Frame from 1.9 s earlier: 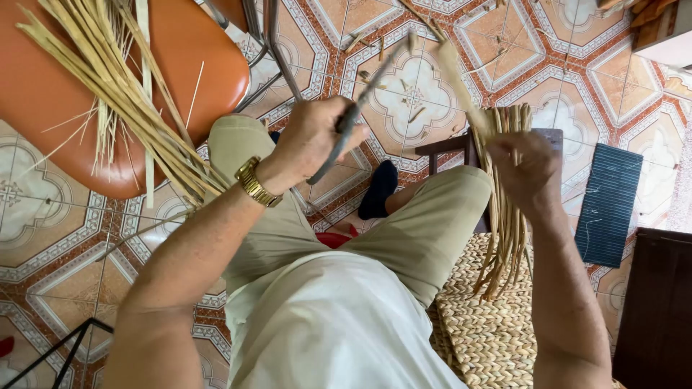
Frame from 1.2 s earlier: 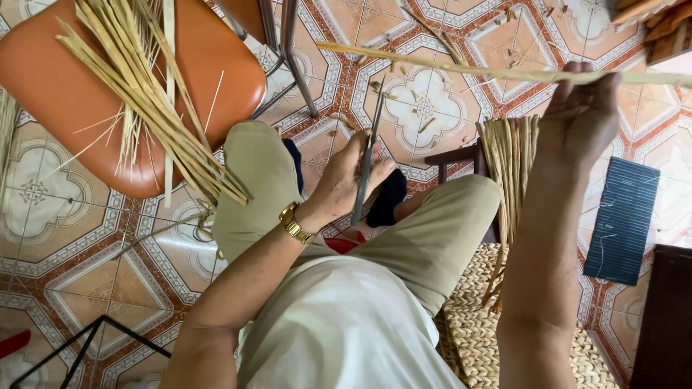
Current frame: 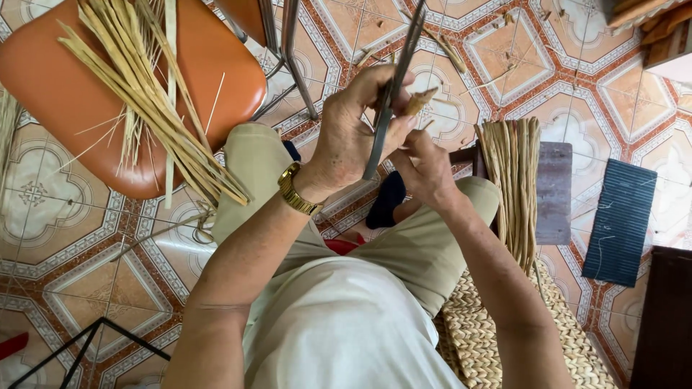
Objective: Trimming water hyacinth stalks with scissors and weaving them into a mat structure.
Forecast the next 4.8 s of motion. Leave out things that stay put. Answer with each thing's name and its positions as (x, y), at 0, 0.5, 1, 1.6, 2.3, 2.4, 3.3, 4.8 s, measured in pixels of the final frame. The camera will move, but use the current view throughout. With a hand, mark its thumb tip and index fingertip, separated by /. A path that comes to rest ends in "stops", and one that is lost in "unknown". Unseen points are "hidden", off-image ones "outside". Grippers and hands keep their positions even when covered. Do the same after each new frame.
large dark metal scissors: (394, 89) (378, 103) (390, 107) (384, 96) (372, 93) (379, 94) (357, 105) (89, 121)
dried water hyacinth stalk: (416, 104) (410, 125) (404, 124) (392, 117) (392, 123) (388, 123) (390, 116) (183, 89)
left hand: (410, 118)/(409, 80) (400, 135)/(394, 100) (399, 131)/(397, 109) (390, 120)/(386, 97) (390, 117)/(380, 90) (388, 112)/(383, 88) (396, 130)/(370, 100) (137, 103)/(137, 84)
right hand: (397, 148)/(402, 141) (421, 132)/(420, 120) (412, 122)/(411, 116) (398, 129)/(400, 125) (399, 123)/(397, 125) (394, 126)/(396, 127) (419, 113)/(413, 108) (625, 105)/(615, 105)

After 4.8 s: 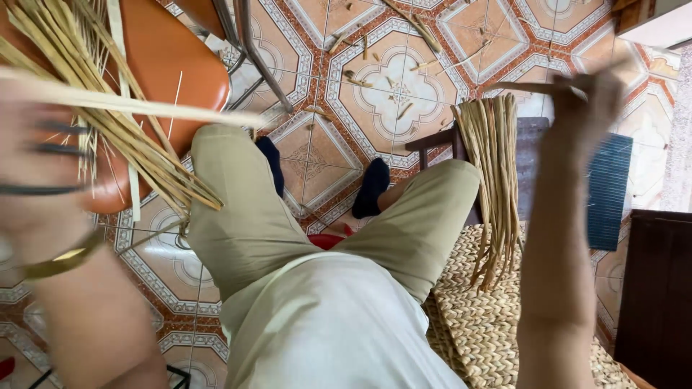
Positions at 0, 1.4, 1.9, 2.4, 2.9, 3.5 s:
large dark metal scissors: (38, 151) (357, 123) (342, 129) (311, 56) (304, 55) (240, 47)
dried water hyacinth stalk: (141, 107) (383, 136) (375, 132) (358, 135) (360, 136) (315, 80)
left hand: (89, 127)/(85, 107) (371, 152)/(358, 120) (361, 145)/(354, 138) (341, 80)/(329, 52) (335, 71)/(319, 43) (272, 21)/(258, 13)
right hand: (594, 79)/(585, 80) (379, 119)/(377, 114) (374, 116)/(374, 112) (366, 115)/(365, 101) (349, 103)/(340, 110) (350, 153)/(344, 151)

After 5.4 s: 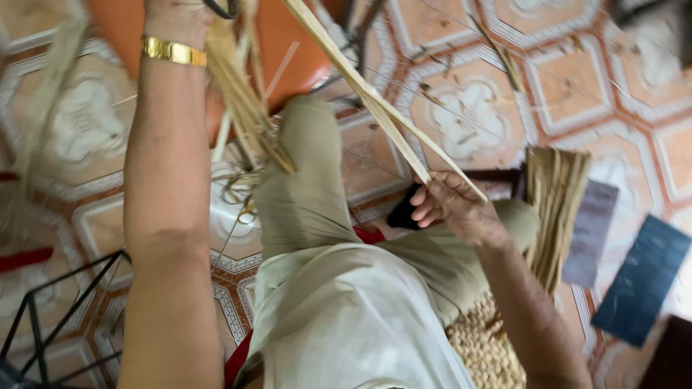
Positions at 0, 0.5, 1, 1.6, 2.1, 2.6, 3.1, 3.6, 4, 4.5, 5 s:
large dark metal scissors: hidden hidden (133, 50) (150, 39) (114, 34) (197, 59) (289, 86) (389, 116) (412, 115) (381, 112) (416, 127)
dried water hyacinth stalk: (362, 89) (210, 125) (216, 95) (208, 93) (189, 80) stops
dried water hyacinth stalk: hidden hidden hidden hidden hidden hidden (560, 180) (521, 166) (502, 167) (633, 47) (589, 81)
right hand: (429, 193)/(415, 186) (311, 157)/(306, 150) (247, 159)/(249, 152) (278, 137)/(280, 127) (380, 147)/(382, 135) (527, 191)/(539, 188) (553, 197)/(550, 193) (540, 181)/(529, 171) (524, 183)/(509, 172) outside outside/(674, 83)

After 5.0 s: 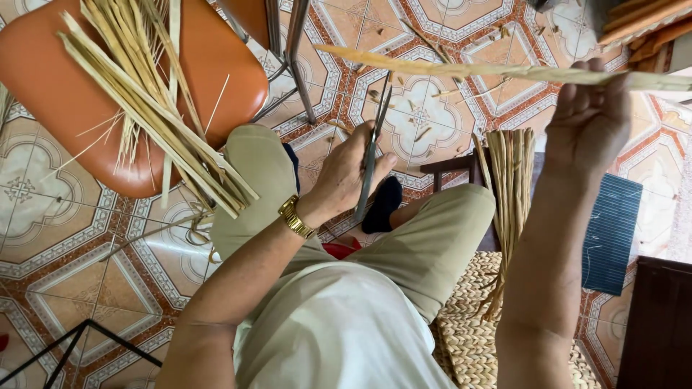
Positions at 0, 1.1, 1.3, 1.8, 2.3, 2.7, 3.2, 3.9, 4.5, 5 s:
large dark metal scissors: (373, 138) (383, 94) (394, 109) (354, 100) (355, 98) (347, 93) (345, 100) (316, 98) (349, 110) (307, 101)
dried water hyacinth stalk: (530, 73) (406, 124) (413, 125) (389, 136) (370, 131) (363, 129) (367, 126) (365, 127) (356, 136) (362, 117)
left hand: (394, 159)/(381, 134) (407, 124)/(405, 83) (409, 136)/(408, 101) (373, 138)/(376, 101) (362, 126)/(362, 104) (359, 125)/(356, 101) (362, 131)/(360, 108) (353, 127)/(342, 101) (357, 131)/(351, 111) (355, 128)/(340, 98)
right hand: (637, 75)/(605, 67) (393, 159)/(400, 150) (406, 151)/(414, 121) (395, 136)/(390, 131) (374, 128)/(369, 123) (371, 134)/(373, 127) (375, 128)/(372, 132) (377, 124)/(372, 130) (362, 135)/(359, 131) (389, 116)/(383, 111)

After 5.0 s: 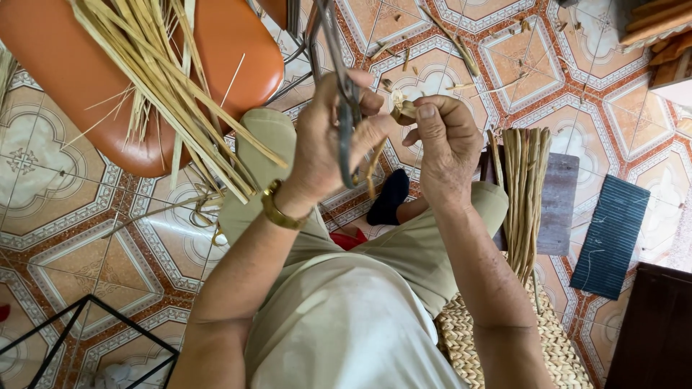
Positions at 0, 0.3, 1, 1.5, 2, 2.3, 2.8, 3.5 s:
large dark metal scissors: (345, 89) (327, 80) (278, 69) (69, 61) (183, 46) (357, 63) (348, 65) (373, 114)
dried water hyacinth stalk: (398, 110) (391, 117) (412, 96) (374, 78) (313, 128) (391, 137) (391, 141) (396, 146)
left hand: (391, 121)/(379, 88) (369, 102)/(356, 75) (335, 88)/(316, 61) (123, 56)/(90, 40) (239, 58)/(214, 30) (377, 100)/(374, 67) (377, 94)/(362, 63) (378, 139)/(375, 120)
right hand: (425, 111)/(418, 106) (448, 109)/(440, 105) (476, 85)/(465, 81) (639, 125)/(627, 116) (556, 77)/(551, 73) (413, 89)/(403, 87) (389, 106)/(383, 99) (392, 94)/(386, 96)

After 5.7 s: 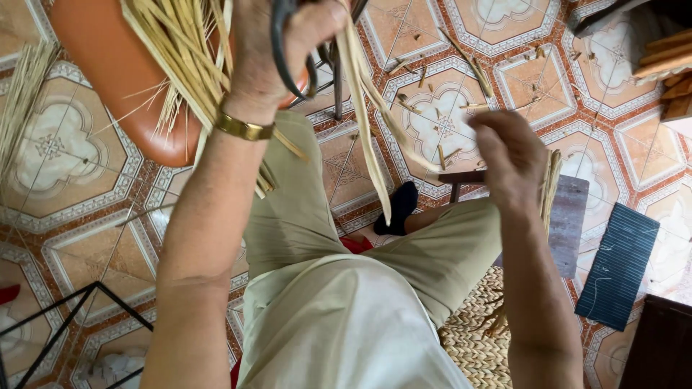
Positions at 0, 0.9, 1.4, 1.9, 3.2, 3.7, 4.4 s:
large dark metal scissors: (290, 38) (271, 37) hidden hidden (177, 66) (176, 74) (344, 123)
dried water hyacinth stalk: (365, 108) (367, 109) (273, 105) (191, 96) (219, 126) stops
dried water hyacinth stalk: hidden hidden hidden hidden (541, 209) (532, 213) (528, 167)
left hand: (342, 16)/(334, 5) (300, 2)/(296, 3) unknown
right hand: (481, 130)/(473, 119) (401, 172)/(389, 173) (358, 163)/(336, 164) (240, 145)/(244, 125) (538, 209)/(541, 209) (511, 215)/(516, 214) (538, 202)/(533, 192)

